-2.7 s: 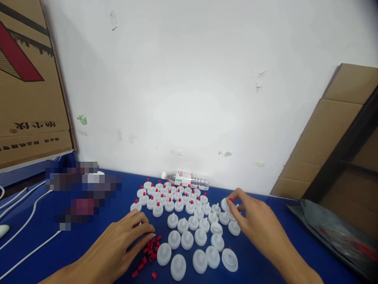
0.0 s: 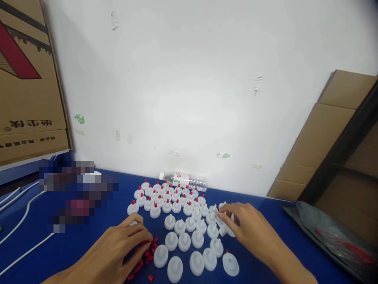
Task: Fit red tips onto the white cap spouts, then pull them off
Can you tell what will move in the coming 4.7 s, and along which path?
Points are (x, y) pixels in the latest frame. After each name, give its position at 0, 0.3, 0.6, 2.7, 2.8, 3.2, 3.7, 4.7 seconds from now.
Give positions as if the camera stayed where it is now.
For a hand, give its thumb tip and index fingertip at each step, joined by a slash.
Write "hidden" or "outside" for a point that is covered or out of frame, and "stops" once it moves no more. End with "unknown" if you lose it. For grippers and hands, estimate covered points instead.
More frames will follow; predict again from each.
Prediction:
white spouted cap: (230, 264) (230, 264) (230, 264) (221, 211) (237, 195) (238, 219) (230, 222) (228, 233)
right hand: (220, 213)/(219, 217) (223, 225)/(221, 227) (225, 235)/(222, 232) (216, 222)/(210, 207) (234, 201)/(229, 192) (233, 218)/(231, 218) (227, 224)/(224, 223) (229, 234)/(226, 235)

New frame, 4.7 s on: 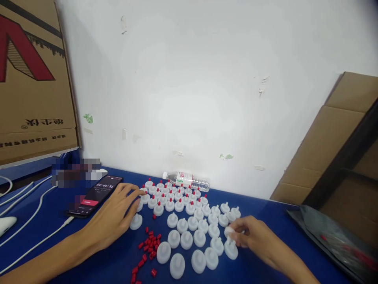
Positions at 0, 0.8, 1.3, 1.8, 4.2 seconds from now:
white spouted cap: (230, 234) (238, 228) stops
white spouted cap: (139, 205) (143, 202) (164, 260) (224, 196) hidden
small red tip: hidden (139, 199) (153, 259) hidden hidden
left hand: (140, 200)/(147, 195) (142, 199)/(140, 201) (150, 260)/(159, 258) (150, 236)/(156, 241) unknown
right hand: (231, 234)/(228, 236) (231, 203)/(227, 201) (157, 272)/(159, 235) (218, 197)/(217, 191) (207, 186)/(206, 181)

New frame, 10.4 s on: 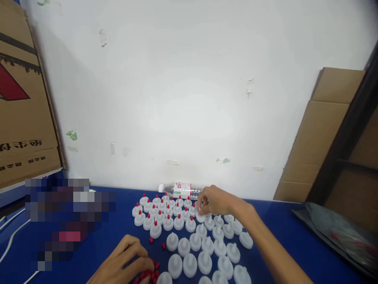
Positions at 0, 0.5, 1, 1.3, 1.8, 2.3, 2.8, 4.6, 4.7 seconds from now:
white spouted cap: hidden (194, 211) (178, 215) (158, 243) (150, 250) (193, 187) (197, 202) hidden hidden
small red tip: hidden (193, 205) (169, 219) (147, 254) hidden hidden hidden hidden hidden
right hand: (203, 215)/(199, 214) (196, 209)/(195, 208) (177, 219)/(171, 220) (157, 253)/(146, 254) (147, 261)/(151, 263) (187, 184)/(185, 185) (195, 207)/(194, 209) outside/(131, 246) outside/(134, 250)

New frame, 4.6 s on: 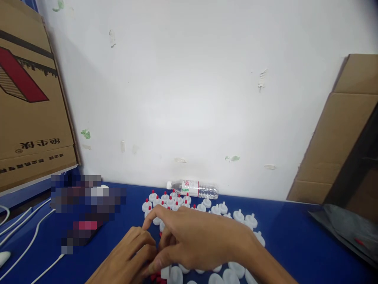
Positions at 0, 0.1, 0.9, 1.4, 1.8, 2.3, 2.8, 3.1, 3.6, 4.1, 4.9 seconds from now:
white spouted cap: hidden hidden (200, 187) (197, 198) (196, 200) (196, 200) (196, 201) (196, 201) hidden hidden hidden
white spouted cap: hidden hidden (194, 212) (194, 212) (194, 212) (196, 206) (176, 226) (159, 242) (182, 219) (196, 205) hidden
right hand: (155, 283)/(144, 238) outside/(146, 242) (197, 182)/(194, 182) (194, 193)/(196, 195) (193, 194)/(194, 195) (197, 203)/(196, 202) (158, 244)/(158, 246) (145, 258)/(156, 245) (181, 200)/(178, 203) (194, 203)/(195, 203) (189, 214)/(191, 210)

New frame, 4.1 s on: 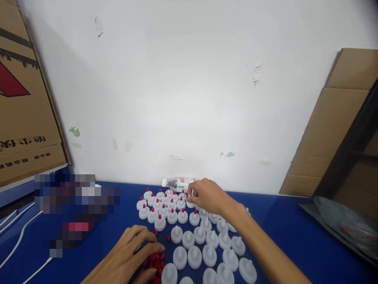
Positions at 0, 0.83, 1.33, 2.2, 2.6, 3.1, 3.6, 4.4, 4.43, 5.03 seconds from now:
white spouted cap: (182, 217) (182, 217) (188, 203) (191, 189) hidden hidden hidden hidden hidden hidden
small red tip: (182, 210) (182, 210) (183, 196) (186, 182) hidden hidden hidden hidden hidden hidden
right hand: (189, 200)/(190, 199) (184, 211)/(186, 206) (185, 199)/(184, 198) (185, 183)/(189, 193) (191, 170)/(190, 181) (192, 167)/(190, 178) (165, 189)/(169, 200) (128, 248)/(146, 249) (129, 249)/(146, 250) (138, 249)/(131, 216)

